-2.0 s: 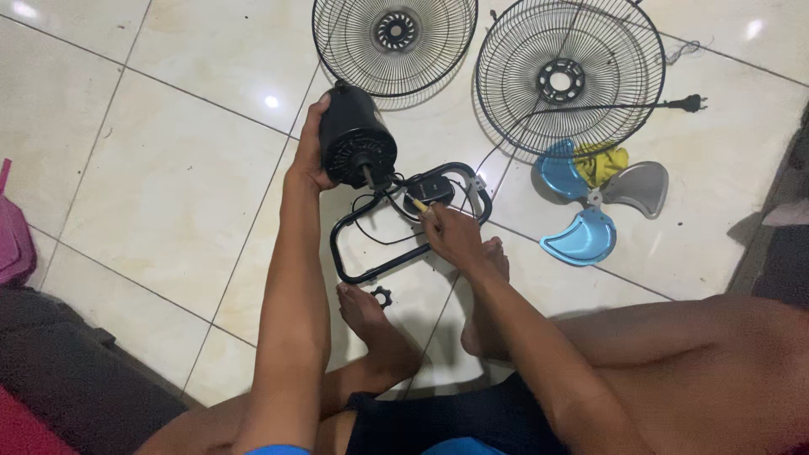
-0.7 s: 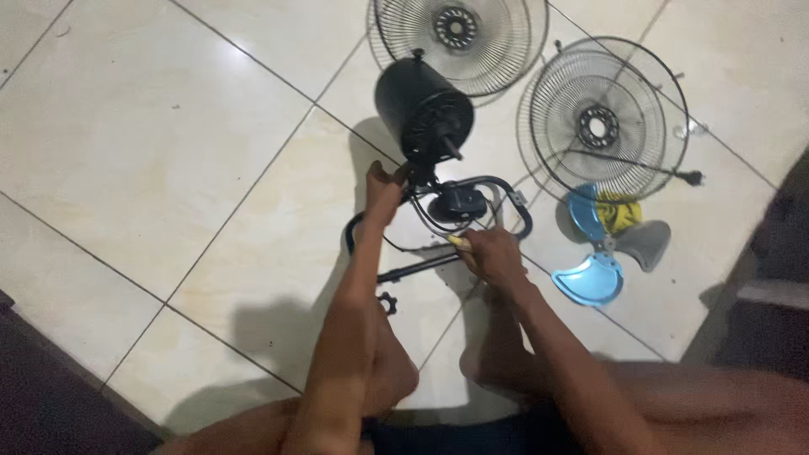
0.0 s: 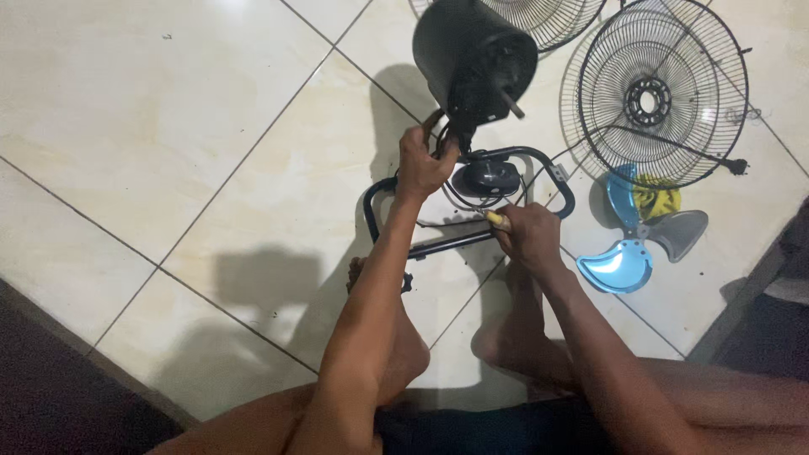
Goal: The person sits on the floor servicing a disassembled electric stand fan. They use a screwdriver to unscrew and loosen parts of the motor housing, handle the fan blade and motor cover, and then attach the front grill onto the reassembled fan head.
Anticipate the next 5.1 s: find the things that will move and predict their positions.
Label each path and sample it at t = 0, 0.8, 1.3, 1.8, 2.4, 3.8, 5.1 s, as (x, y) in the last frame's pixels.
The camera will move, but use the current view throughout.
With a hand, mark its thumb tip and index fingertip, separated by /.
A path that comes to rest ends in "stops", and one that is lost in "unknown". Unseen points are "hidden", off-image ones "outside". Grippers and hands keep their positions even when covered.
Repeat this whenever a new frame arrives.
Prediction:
black fan motor on tubular stand: (461, 134) (434, 122) (426, 126) (424, 122) (424, 119) (413, 119) (434, 192)
yellow-handled screwdriver: (497, 219) (492, 198) (490, 202) (490, 203) (489, 200) (484, 202) (582, 210)
left hand: (458, 139)/(444, 117) (439, 128)/(412, 124) (424, 150)/(401, 132) (428, 142)/(396, 134) (423, 134)/(394, 134) (400, 136)/(377, 147) (435, 118)/(389, 110)
right hand: (495, 226)/(497, 218) (473, 208)/(487, 205) (465, 213)/(476, 207) (459, 212)/(473, 207) (460, 207)/(474, 202) (440, 197)/(454, 191) (525, 204)/(539, 204)

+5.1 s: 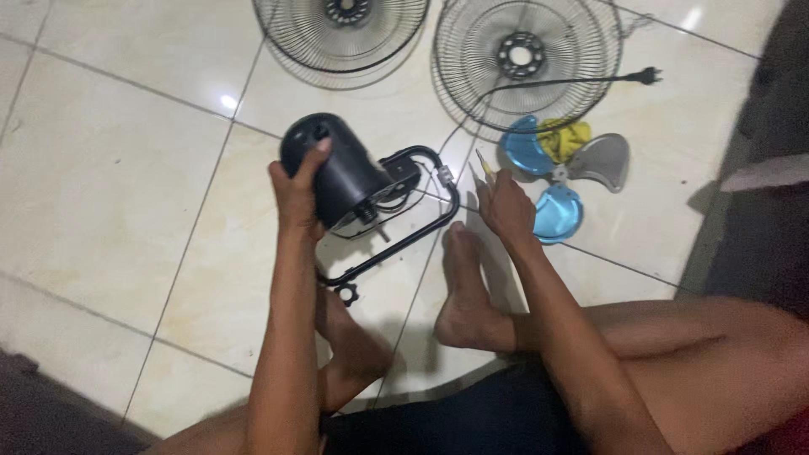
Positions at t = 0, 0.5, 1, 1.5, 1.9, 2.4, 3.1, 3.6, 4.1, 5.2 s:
black fan motor on tubular stand: (362, 206) (358, 203) (355, 194) (347, 176) (345, 167) (349, 166) (354, 165) (354, 167) (360, 172) (363, 174)
yellow-handled screwdriver: (489, 174) (482, 188) (490, 202) stops
black wire fan grille with clips and open hub: (525, 53) (525, 53) (525, 53) (549, 19) (407, 41) (351, 132) (318, 115) (321, 121) (317, 115) (330, 118)
left hand: (324, 145)/(302, 152) (318, 137)/(299, 151) (310, 127)/(296, 145) (301, 108)/(304, 120) (289, 84)/(308, 95) (287, 80)/(306, 85) (290, 83)/(307, 92) (287, 91)/(305, 105) (293, 90)/(314, 95) (290, 98)/(313, 104)
right hand: (480, 188)/(496, 183) (501, 162)/(510, 167) (530, 120)/(523, 127) (527, 123)/(523, 118) (461, 163)/(460, 147) (428, 206)/(424, 188) (411, 204)/(409, 191) (416, 200)/(415, 188) (436, 176)/(433, 163) (442, 164)/(437, 161)

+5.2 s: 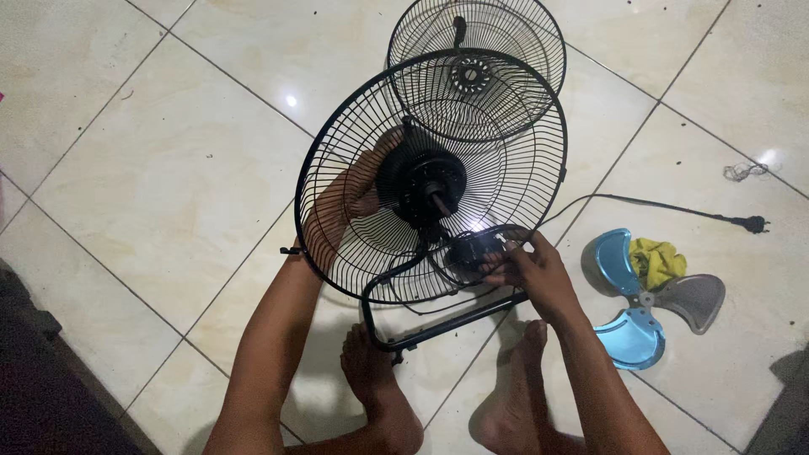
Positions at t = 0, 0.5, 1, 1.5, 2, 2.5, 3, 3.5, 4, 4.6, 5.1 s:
black wire fan grille with clips and open hub: (431, 179) (427, 179) (430, 181) (429, 182) (430, 184) (432, 185) (444, 187) (443, 198) (437, 179) (432, 176) (432, 171)
left hand: (385, 139)/(402, 150) (392, 132)/(411, 144) (395, 138)/(412, 150) (395, 139)/(410, 146) (397, 138)/(415, 149) (397, 139)/(417, 149) (392, 141)/(415, 153) (395, 182)/(404, 159) (388, 141)/(405, 147) (383, 136)/(402, 145) (383, 134)/(404, 142)
right hand: (512, 243)/(505, 237) (502, 256)/(499, 243) (500, 251)/(495, 241) (496, 252)/(494, 242) (510, 239)/(522, 227) (556, 183)/(547, 177) (544, 238)/(535, 235) (495, 294)/(488, 289) (481, 282)/(478, 276) (447, 285)/(443, 288) (419, 290)/(415, 293)

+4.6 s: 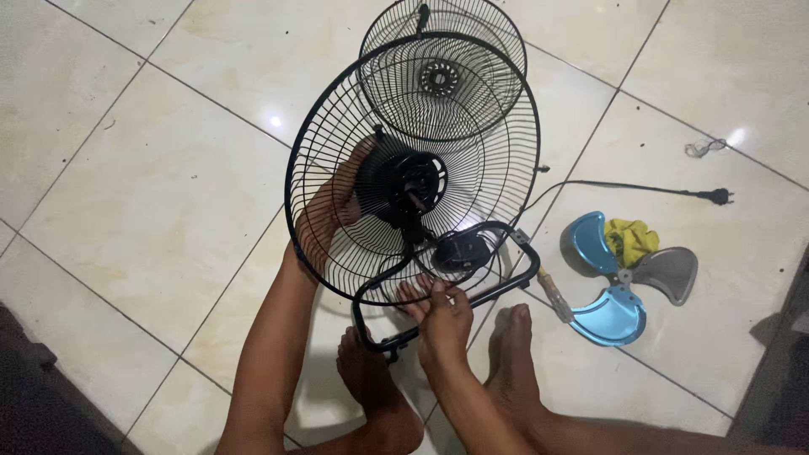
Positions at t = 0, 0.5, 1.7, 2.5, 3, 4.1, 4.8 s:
left hand: (364, 144)/(383, 151) (364, 142)/(385, 148) (366, 141)/(398, 153) (370, 148)/(392, 155) (386, 169)/(398, 156) (372, 146)/(401, 156) (367, 148)/(398, 155)
right hand: (439, 282)/(435, 286) (412, 289)/(409, 292) (443, 283)/(445, 278) (515, 215)/(514, 213) (522, 207)/(520, 204) (526, 217)/(526, 214) (531, 213)/(534, 196)

